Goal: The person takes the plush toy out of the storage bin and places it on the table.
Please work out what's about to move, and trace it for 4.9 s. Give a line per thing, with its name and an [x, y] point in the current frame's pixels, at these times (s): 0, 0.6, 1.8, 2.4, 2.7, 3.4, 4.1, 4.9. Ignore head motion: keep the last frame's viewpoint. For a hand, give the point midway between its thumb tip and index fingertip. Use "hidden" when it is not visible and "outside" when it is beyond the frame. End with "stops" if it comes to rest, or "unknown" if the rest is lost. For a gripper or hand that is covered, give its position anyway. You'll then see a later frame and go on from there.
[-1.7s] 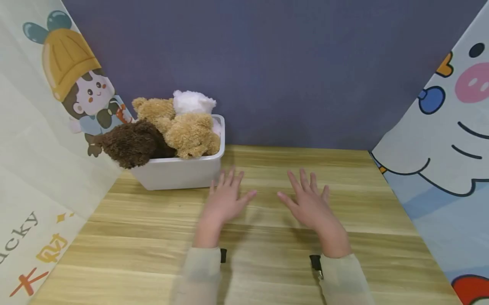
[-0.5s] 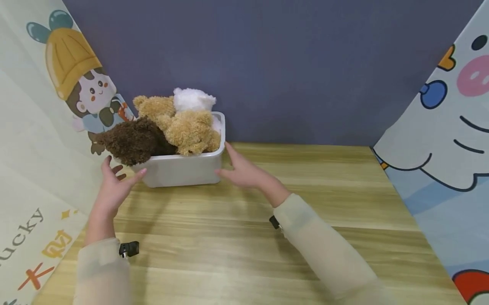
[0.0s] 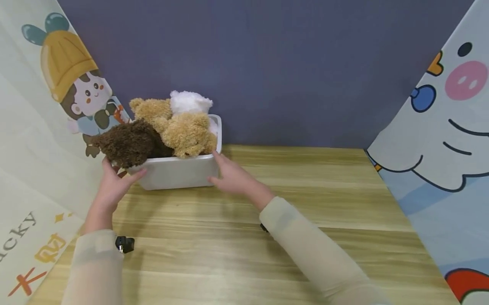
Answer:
tan teddy bear: [188, 137] [188, 137] [182, 142] [177, 144] [177, 144] [179, 144] [179, 136] [202, 118]
right hand: [212, 162] [213, 162] [191, 131] [177, 135] [178, 137] [183, 135] [188, 124] [219, 100]

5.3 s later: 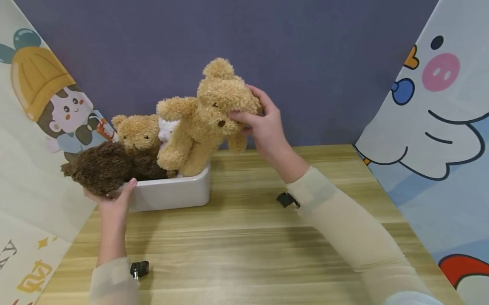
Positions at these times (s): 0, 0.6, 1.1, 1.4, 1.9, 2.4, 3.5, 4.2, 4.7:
tan teddy bear: [206, 119] [232, 108] [247, 117] [251, 125] [244, 143] [238, 148] [243, 150] [241, 142] [244, 143]
right hand: [239, 96] [267, 81] [277, 91] [279, 101] [257, 121] [242, 129] [250, 132] [246, 120] [234, 99]

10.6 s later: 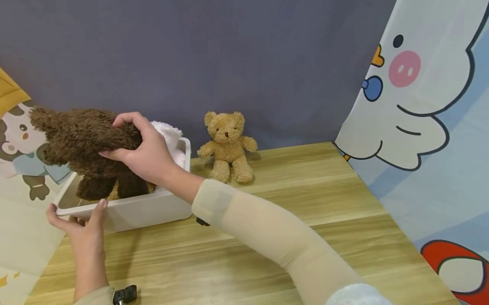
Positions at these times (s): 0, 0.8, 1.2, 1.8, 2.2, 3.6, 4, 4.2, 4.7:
dark brown teddy bear: [96, 151] [148, 135] [213, 148] [291, 154] [312, 148] [278, 148] [282, 150] stops
right hand: [106, 140] [184, 151] [256, 163] [331, 171] [351, 162] [293, 140] [300, 139] [300, 137] [302, 141]

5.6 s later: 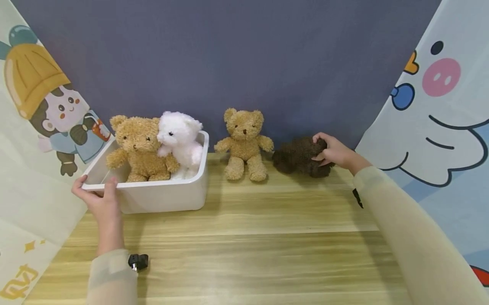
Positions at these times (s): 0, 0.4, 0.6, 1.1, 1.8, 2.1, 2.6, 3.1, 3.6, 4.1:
dark brown teddy bear: [301, 157] [302, 156] [301, 153] [298, 147] [296, 143] stops
right hand: [319, 151] [326, 148] [323, 141] [314, 123] [318, 115] [311, 101] [271, 91] [230, 95] [198, 105] [170, 117]

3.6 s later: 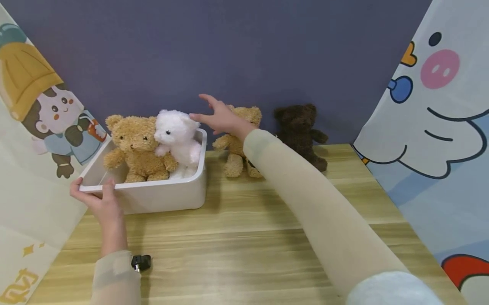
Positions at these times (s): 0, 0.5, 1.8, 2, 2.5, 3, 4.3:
right hand: [195, 103] [167, 116] [172, 134] stops

